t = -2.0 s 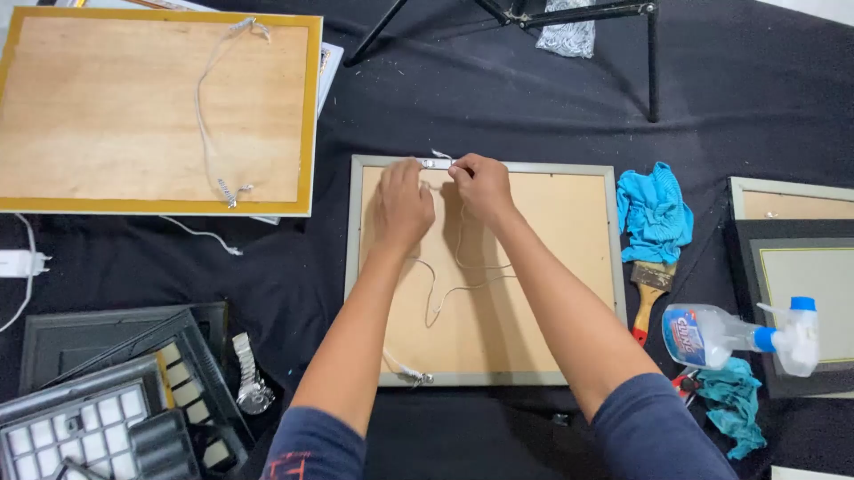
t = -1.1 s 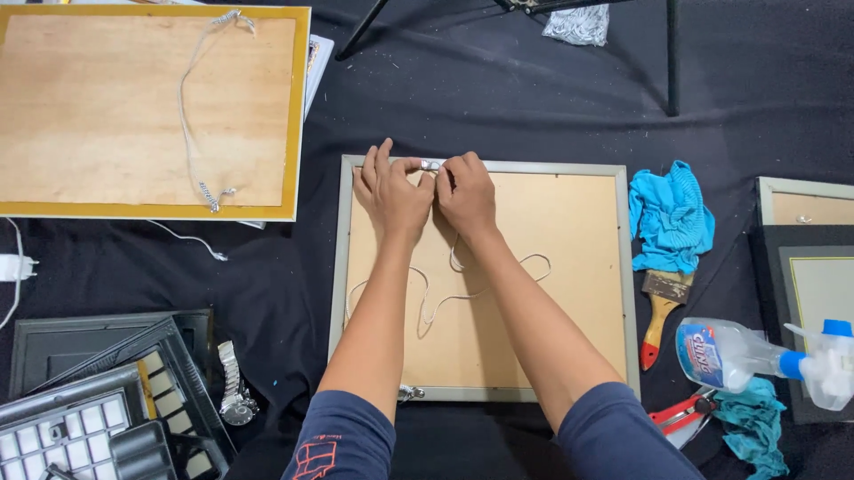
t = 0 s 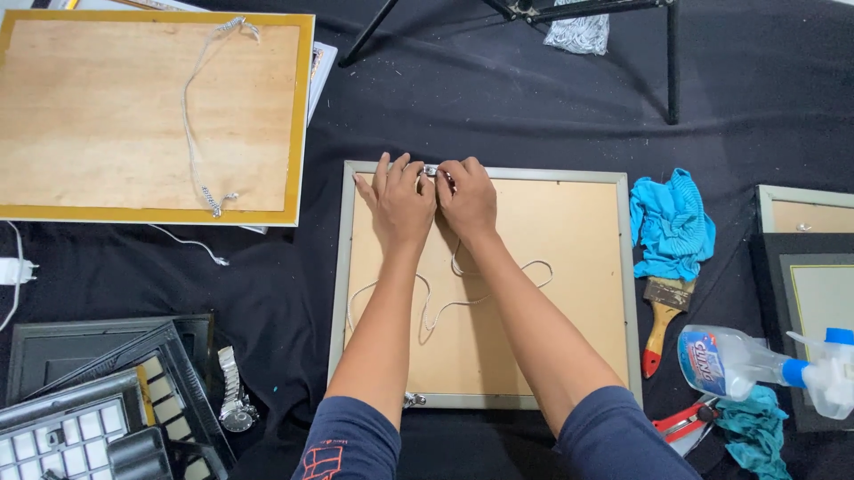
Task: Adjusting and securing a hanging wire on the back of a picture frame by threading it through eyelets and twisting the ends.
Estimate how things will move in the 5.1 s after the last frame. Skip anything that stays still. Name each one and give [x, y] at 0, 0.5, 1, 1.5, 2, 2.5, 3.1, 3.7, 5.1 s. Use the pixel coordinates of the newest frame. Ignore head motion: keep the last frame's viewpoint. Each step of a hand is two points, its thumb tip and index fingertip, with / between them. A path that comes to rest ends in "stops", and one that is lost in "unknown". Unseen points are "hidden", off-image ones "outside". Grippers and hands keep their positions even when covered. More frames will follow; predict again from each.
thin white hanging wire: [438, 312] [438, 312] [438, 312] [438, 312] [439, 314] [439, 313] [439, 313] [434, 255] [434, 287]
left hand: [422, 179]/[422, 167] [423, 177]/[424, 168] [423, 179]/[423, 170] [422, 179]/[424, 175] [420, 179]/[423, 169] [423, 180]/[425, 169] [422, 175]/[424, 175] [466, 323]/[479, 301] [427, 285]/[432, 294]
right hand: [440, 174]/[442, 171] [443, 177]/[444, 174] [443, 177]/[439, 176] [435, 172]/[435, 172] [431, 172]/[433, 173] [432, 172]/[434, 172] [436, 170]/[435, 166] [445, 199]/[449, 219] [578, 301]/[606, 282]

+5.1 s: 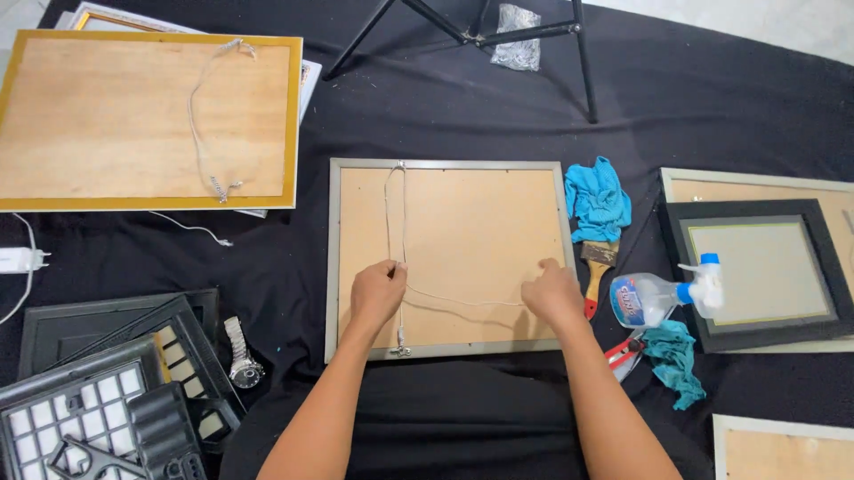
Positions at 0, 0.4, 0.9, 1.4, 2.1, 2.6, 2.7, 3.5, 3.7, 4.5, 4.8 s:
grey picture frame with tan backing: [451, 257] [451, 260] [456, 289] stops
thin white hanging wire: [404, 277] [399, 286] [398, 319] [427, 291] [404, 277] [410, 281] [410, 281] [408, 276] [406, 274] [412, 268] [411, 268]
left hand: [399, 269]/[403, 279] [352, 274]/[354, 270] [349, 309]/[347, 295] [450, 339]/[452, 338] [397, 276]/[397, 282] [410, 270]/[412, 270] [411, 271]/[412, 270] [400, 273]/[406, 279] [404, 274]/[409, 278] [415, 274]/[418, 274] [412, 275]/[414, 276]
right hand: [524, 281]/[545, 266] [544, 271]/[575, 266] [558, 280]/[589, 287] [450, 287]/[442, 284] [429, 297]/[419, 291] [428, 305]/[416, 295] [426, 305]/[416, 295] [524, 271]/[526, 269] [477, 200]/[477, 201] [419, 248]/[410, 250] [418, 219]/[389, 248]

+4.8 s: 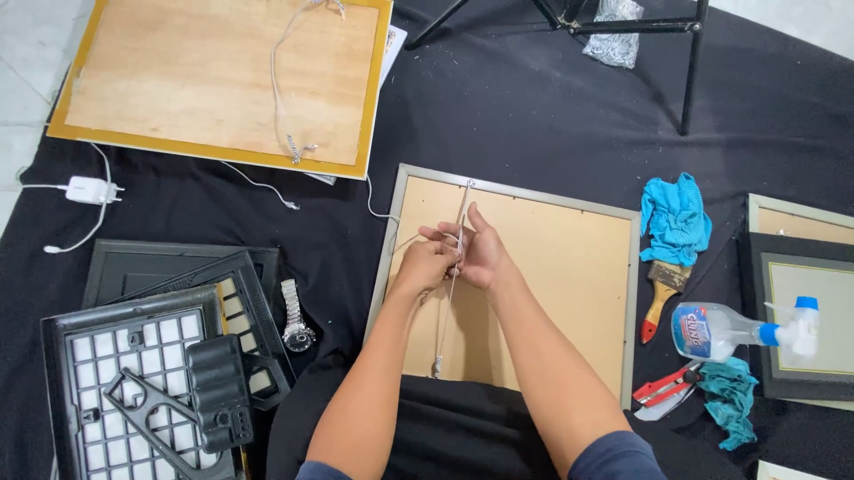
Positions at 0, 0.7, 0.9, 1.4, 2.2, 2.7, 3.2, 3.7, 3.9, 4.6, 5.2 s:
right hand: [476, 202]/[441, 226] [469, 252]/[466, 260] [467, 262]/[465, 267] [496, 281]/[496, 288] [567, 293]/[565, 297] [622, 247]/[626, 256] [444, 135]/[469, 56] [460, 239]/[457, 240] [453, 240]/[451, 235] [461, 238]/[446, 232] [476, 264]/[473, 266]

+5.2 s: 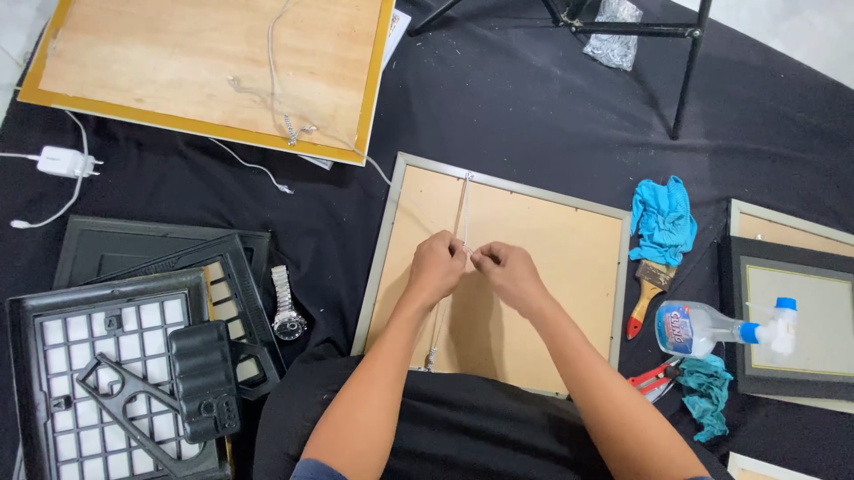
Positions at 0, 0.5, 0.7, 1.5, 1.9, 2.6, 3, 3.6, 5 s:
thin white hanging wire: [466, 249] [463, 248] [460, 249] [467, 249] [468, 247] [469, 247] [465, 242] [476, 229] [465, 244]
right hand: [477, 261]/[473, 264] [496, 268]/[492, 273] [497, 260]/[495, 258] [485, 262]/[479, 263] [479, 245]/[476, 244] [476, 248]/[470, 243] [483, 246]/[476, 243] [486, 222]/[474, 216] [477, 255]/[469, 234]

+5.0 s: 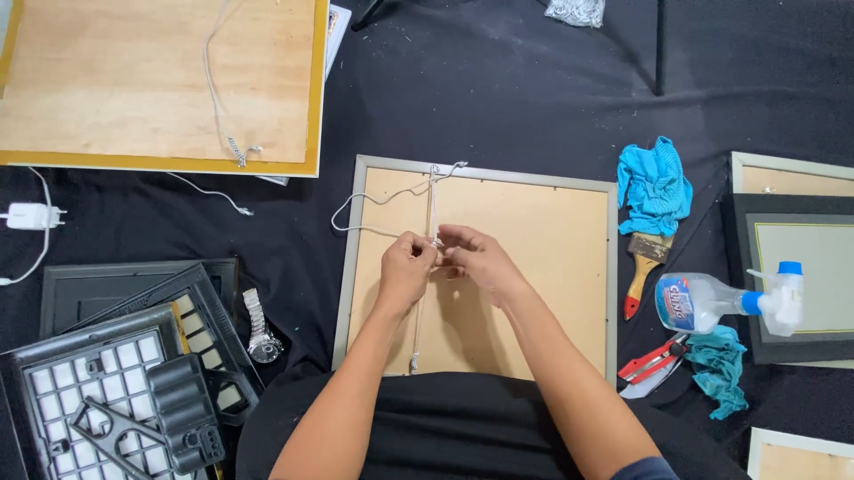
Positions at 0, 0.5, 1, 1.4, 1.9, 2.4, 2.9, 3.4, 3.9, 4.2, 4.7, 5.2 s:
thin white hanging wire: [436, 243] [435, 240] [441, 235] [439, 223] [444, 231] [447, 222] [443, 222] [448, 220] [441, 221] [437, 222] [425, 220] [395, 210]
left hand: [432, 253]/[434, 256] [430, 250]/[429, 253] [437, 256]/[439, 256] [437, 258]/[436, 269] [442, 248]/[441, 253] [444, 252]/[446, 252] [438, 246]/[442, 244] [442, 250]/[444, 247] [443, 249]/[445, 247] [438, 246]/[440, 233] [432, 243]/[432, 241] [444, 242]/[445, 243]
right hand: [447, 253]/[439, 231] [505, 187]/[495, 203] [462, 205]/[455, 215] [453, 209]/[445, 219] [480, 194]/[472, 199] [455, 204]/[450, 210] [493, 189]/[488, 198] [456, 213]/[454, 220] [447, 231]/[449, 238] [468, 215]/[471, 225] [491, 198]/[495, 196] [380, 207]/[350, 165]

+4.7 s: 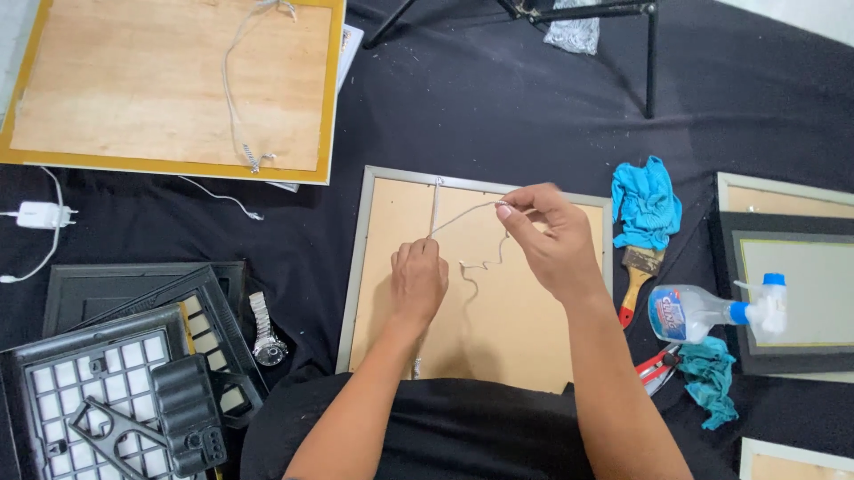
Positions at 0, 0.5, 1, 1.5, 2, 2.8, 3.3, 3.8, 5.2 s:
thin white hanging wire: [432, 233] [402, 225] [447, 247] [454, 250] [462, 262] [447, 250] [453, 241] [463, 236] [439, 251]
left hand: [435, 257]/[436, 256] [448, 256]/[448, 258] [444, 255]/[444, 260] [451, 255]/[449, 257] [461, 268]/[458, 268] [447, 259]/[449, 259] [443, 261]/[440, 259] [455, 264]/[453, 262] [444, 261]/[445, 266]
right hand: [500, 210]/[503, 209] [399, 214]/[375, 173] [449, 256]/[447, 247] [457, 255]/[455, 255] [463, 266]/[463, 269] [461, 251]/[463, 259] [511, 195]/[521, 206] [511, 184]/[507, 194] [455, 217]/[437, 173]

